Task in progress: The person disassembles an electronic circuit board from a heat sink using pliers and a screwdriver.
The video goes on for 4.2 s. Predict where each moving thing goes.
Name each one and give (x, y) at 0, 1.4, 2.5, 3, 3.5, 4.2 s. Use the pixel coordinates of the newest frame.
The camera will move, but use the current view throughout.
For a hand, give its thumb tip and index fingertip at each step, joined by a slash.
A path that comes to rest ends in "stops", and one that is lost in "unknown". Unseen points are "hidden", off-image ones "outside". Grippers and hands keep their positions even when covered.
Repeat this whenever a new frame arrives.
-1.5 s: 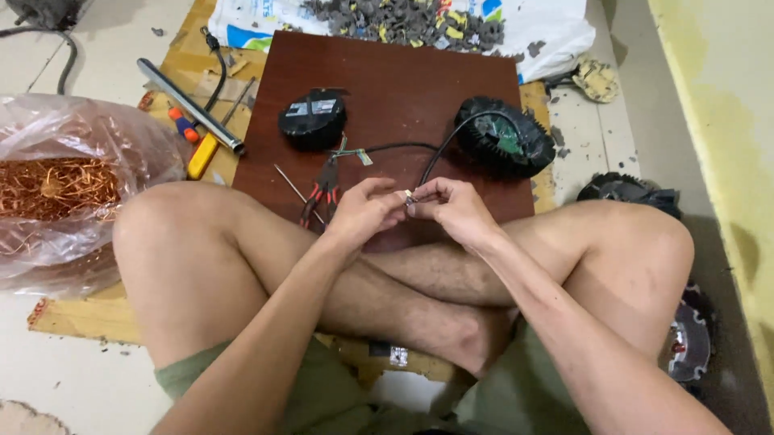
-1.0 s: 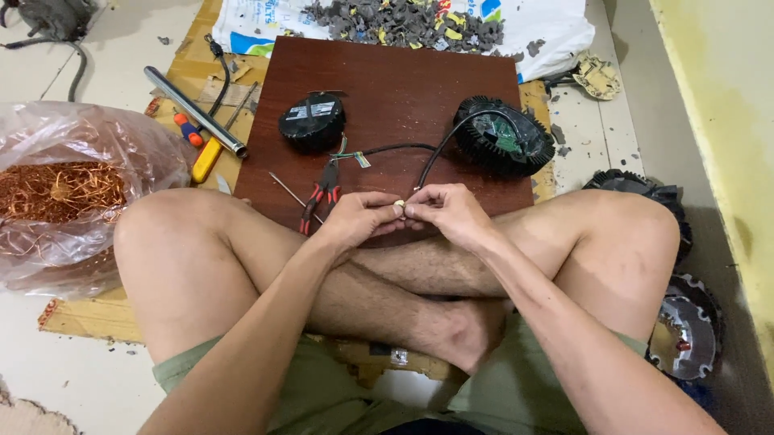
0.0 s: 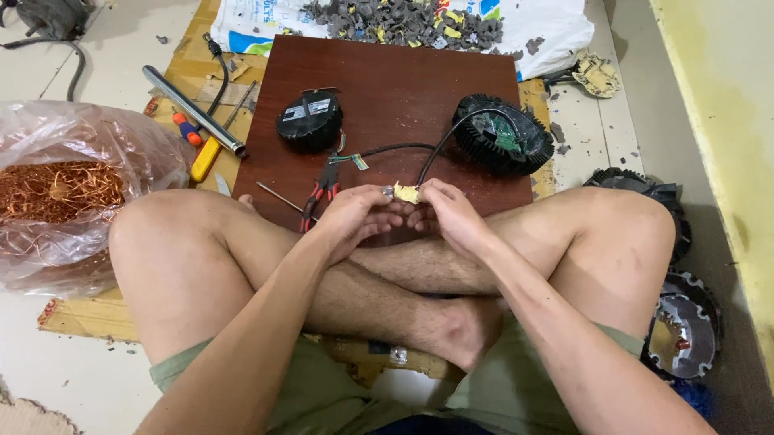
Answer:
yellow tape scrap: (406, 192) (403, 81) stops
small coil component: (387, 192) (402, 196) (397, 214) (395, 209) (392, 215) (419, 179)
blue-handled screwdriver: (290, 203) (290, 203) (285, 207) (296, 201) (294, 205) (322, 219)
left hand: (387, 199)/(392, 194) (363, 215)/(358, 209) (338, 224)/(337, 230) (345, 227)/(341, 232) (348, 226)/(345, 232) (325, 204)/(308, 198)
right hand: (417, 193)/(414, 197) (407, 191)/(401, 190) (395, 219)/(397, 212) (397, 210)/(394, 206) (393, 216)/(389, 212) (414, 185)/(417, 172)

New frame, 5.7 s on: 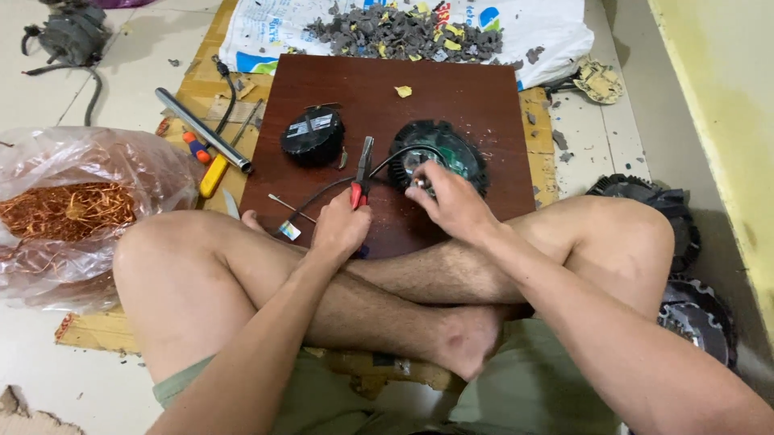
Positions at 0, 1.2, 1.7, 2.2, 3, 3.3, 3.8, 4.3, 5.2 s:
red-handled pliers: (359, 187) (436, 219) (432, 220) (434, 217) (400, 202) (379, 175) (413, 203) (417, 201) (406, 198)
finned heat sink with green circuit board: (437, 161) (437, 161) (437, 161) (437, 161) (437, 170) (427, 177) stops
small coil component: (418, 182) (679, 235) hidden hidden hidden hidden (462, 153) (453, 173) (446, 187)
left hand: (367, 212)/(365, 212) (424, 238)/(424, 229) (422, 236)/(423, 227) (423, 236)/(424, 228) (381, 222)/(375, 219) (365, 195)/(357, 192) (401, 226)/(394, 222) (403, 225)/(400, 213) (397, 217)/(385, 185)
right hand: (411, 192)/(417, 180) (690, 216)/(688, 203) (642, 221)/(628, 225) (653, 185)/(641, 186) (466, 177)/(475, 179) (466, 193)/(476, 194) (472, 149)/(469, 154) (459, 168)/(457, 173) (450, 178)/(448, 175)

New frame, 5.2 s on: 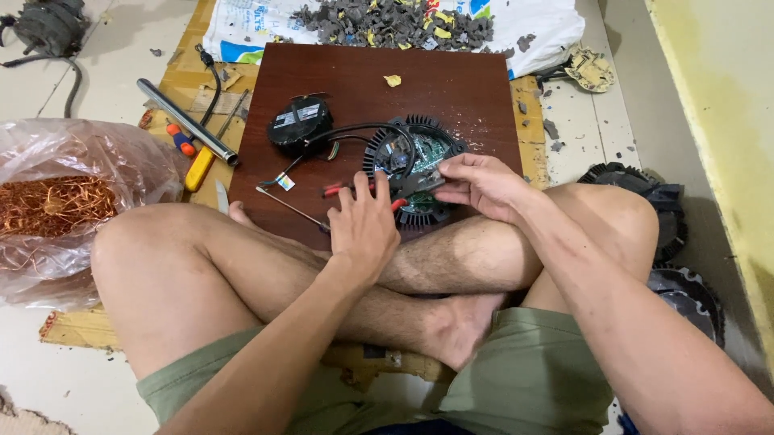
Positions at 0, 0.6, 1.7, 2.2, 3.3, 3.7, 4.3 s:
red-handled pliers: (397, 188) (405, 194) (413, 197) (405, 189) (433, 166) (418, 173) (411, 193)
left hand: (388, 208)/(375, 175) (400, 215)/(388, 184) (405, 211)/(395, 181) (406, 200)/(387, 196) (438, 195)/(430, 191) (432, 198)/(426, 198) (417, 214)/(404, 211)
right hand: (441, 167)/(439, 164) (436, 175)/(451, 174) (433, 174)/(442, 175) (446, 172)/(439, 177) (404, 222)/(415, 206) (398, 227)/(396, 227) (436, 167)/(438, 175)

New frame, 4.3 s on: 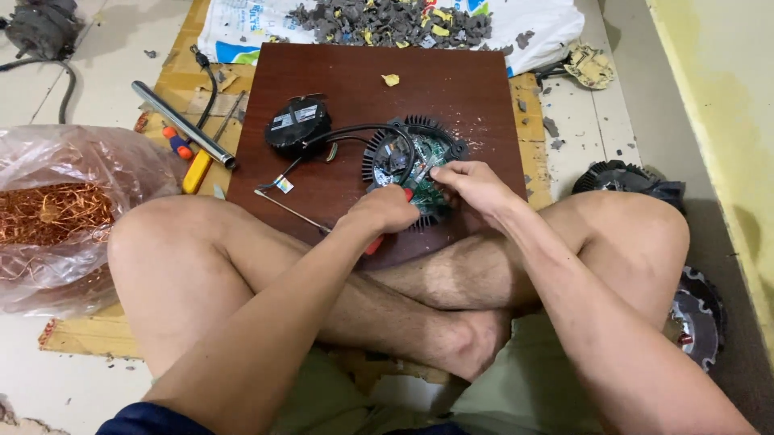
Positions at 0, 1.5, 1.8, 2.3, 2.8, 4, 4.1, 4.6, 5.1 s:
red-handled pliers: (405, 196) (388, 172) (348, 174) (350, 189) (362, 194) (318, 180) (328, 185) (356, 217) (356, 217)
small coil component: (433, 173) (423, 181) (388, 180) (393, 182) (397, 193) (431, 183) (430, 184) (420, 174) (427, 166)
left hand: (411, 216)/(399, 213) (413, 183)/(403, 179) (383, 178)/(372, 174) (388, 184)/(378, 180) (393, 193)/(381, 190) (342, 188)/(315, 189) (347, 190)/(318, 192) (411, 177)/(408, 166) (425, 171)/(419, 164)
right hand: (430, 169)/(431, 177) (429, 180)/(422, 185) (438, 175)/(432, 176) (431, 185)/(431, 181) (427, 179)/(428, 175) (435, 175)/(435, 168) (433, 177)/(433, 168) (426, 177)/(425, 166) (428, 172)/(429, 163)

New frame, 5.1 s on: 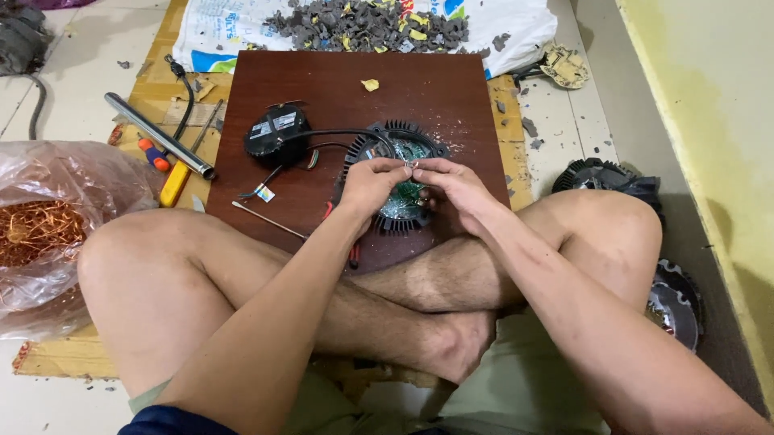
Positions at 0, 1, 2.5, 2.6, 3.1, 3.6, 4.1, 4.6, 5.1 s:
small coil component: (411, 168) (409, 174) (408, 175) (408, 178) (400, 183) (393, 182) (404, 189) (406, 177) (405, 184)
left hand: (409, 173)/(403, 167) (407, 180)/(403, 175) (405, 175)/(396, 178) (406, 180)/(397, 182) (399, 183)/(398, 180) (392, 182)/(391, 180) (403, 188)/(402, 187) (401, 175)/(399, 173) (402, 185)/(394, 182)
right hand: (412, 174)/(413, 166) (412, 173)/(410, 175) (414, 188)/(418, 181) (416, 187)/(420, 183) (415, 187)/(415, 193) (419, 187)/(420, 191) (424, 184)/(425, 190) (414, 180)/(410, 177) (417, 183)/(412, 185)

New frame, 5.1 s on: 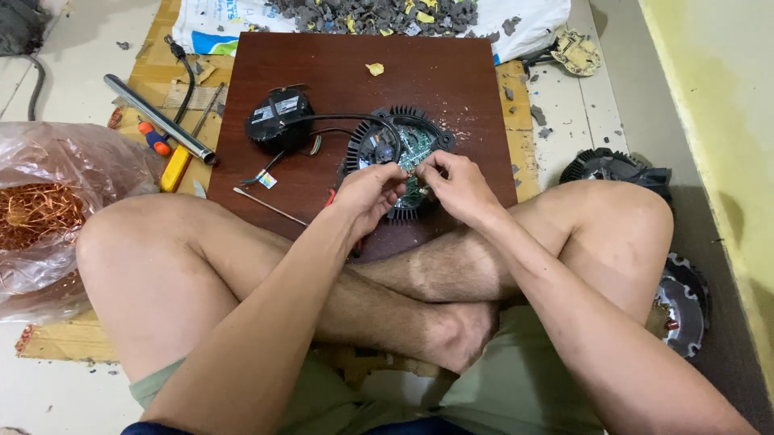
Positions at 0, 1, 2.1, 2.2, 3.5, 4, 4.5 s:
small coil component: (409, 174) (399, 177) (405, 176) (405, 177) (393, 179) (400, 179) (402, 181)
right hand: (420, 173)/(415, 175) (424, 167)/(426, 183) (412, 179)/(419, 185) (412, 182)/(422, 190) (415, 173)/(414, 180) (410, 181)/(406, 172) (408, 184)/(405, 174)

